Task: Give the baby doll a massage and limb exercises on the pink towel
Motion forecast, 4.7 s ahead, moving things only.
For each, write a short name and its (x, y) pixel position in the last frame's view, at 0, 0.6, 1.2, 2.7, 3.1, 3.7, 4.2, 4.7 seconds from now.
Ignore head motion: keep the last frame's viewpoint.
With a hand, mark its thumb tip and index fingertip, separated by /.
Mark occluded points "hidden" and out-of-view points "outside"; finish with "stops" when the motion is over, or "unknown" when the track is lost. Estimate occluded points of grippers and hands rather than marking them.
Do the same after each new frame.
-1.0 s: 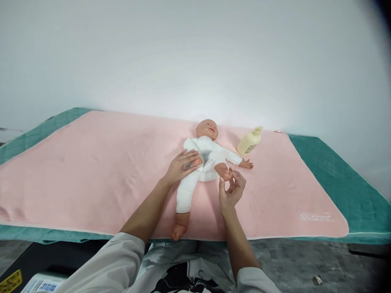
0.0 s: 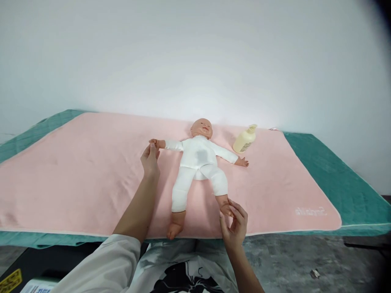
left hand: (152, 143)/(156, 143) (147, 151)/(151, 151) (148, 145)/(152, 146) (191, 165)/(193, 157) (184, 160)/(183, 150) (160, 146)/(160, 142) (152, 147)/(155, 146) (154, 149)/(155, 149)
right hand: (223, 214)/(230, 208) (217, 226)/(219, 220) (221, 226)/(223, 220) (218, 178)/(227, 168) (221, 183)/(230, 173) (227, 204)/(233, 193) (227, 225)/(227, 214) (223, 225)/(224, 213)

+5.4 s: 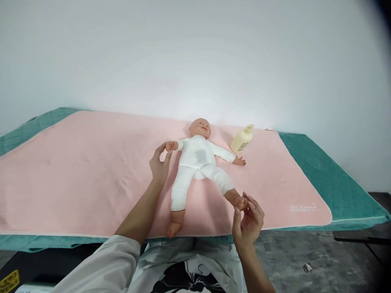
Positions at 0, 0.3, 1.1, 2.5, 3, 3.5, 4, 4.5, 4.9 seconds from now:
left hand: (171, 152)/(167, 144) (184, 159)/(183, 149) (187, 162)/(188, 153) (148, 150)/(153, 150) (148, 149)/(152, 150) (154, 145)/(152, 146) (186, 160)/(185, 152) (189, 163)/(190, 156) (184, 159)/(181, 150)
right hand: (237, 210)/(249, 203) (231, 192)/(242, 184) (227, 176)/(236, 166) (223, 222)/(228, 210) (226, 222)/(229, 212) (234, 203)/(245, 198) (223, 181)/(234, 173) (219, 174)/(228, 164) (226, 183)/(236, 172)

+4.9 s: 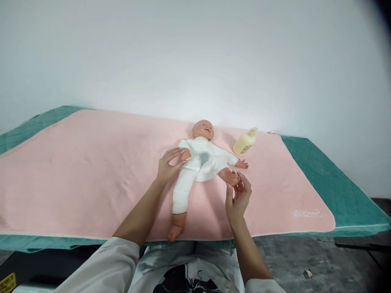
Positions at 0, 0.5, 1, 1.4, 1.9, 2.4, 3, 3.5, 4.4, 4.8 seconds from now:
left hand: (186, 161)/(184, 151) (152, 146)/(154, 147) (149, 151)/(151, 151) (150, 149)/(153, 150) (167, 148)/(165, 144) (189, 164)/(190, 156) (190, 165)/(192, 157) (168, 150)/(167, 143) (148, 149)/(154, 151) (148, 147)/(153, 149)
right hand: (229, 186)/(240, 175) (233, 213)/(243, 200) (227, 226)/(230, 213) (223, 225)/(227, 212) (238, 214)/(251, 203) (227, 188)/(239, 177) (222, 178)/(232, 167) (229, 199)/(241, 187) (220, 224)/(221, 210) (224, 225)/(226, 212)

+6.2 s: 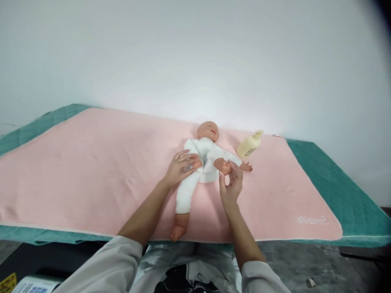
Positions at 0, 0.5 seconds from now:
left hand: (195, 168)/(198, 160) (193, 163)/(192, 153)
right hand: (222, 175)/(231, 164) (226, 187)/(238, 178)

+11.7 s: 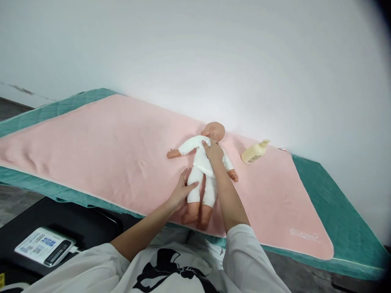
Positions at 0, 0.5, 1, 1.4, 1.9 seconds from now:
left hand: (197, 183)/(188, 167) (194, 184)/(193, 169) (205, 174)/(210, 173) (207, 173)/(212, 172) (206, 170)/(212, 168)
right hand: (204, 141)/(212, 135) (216, 145)/(222, 139) (220, 177)/(214, 170) (218, 177)/(211, 172) (217, 172)/(211, 167)

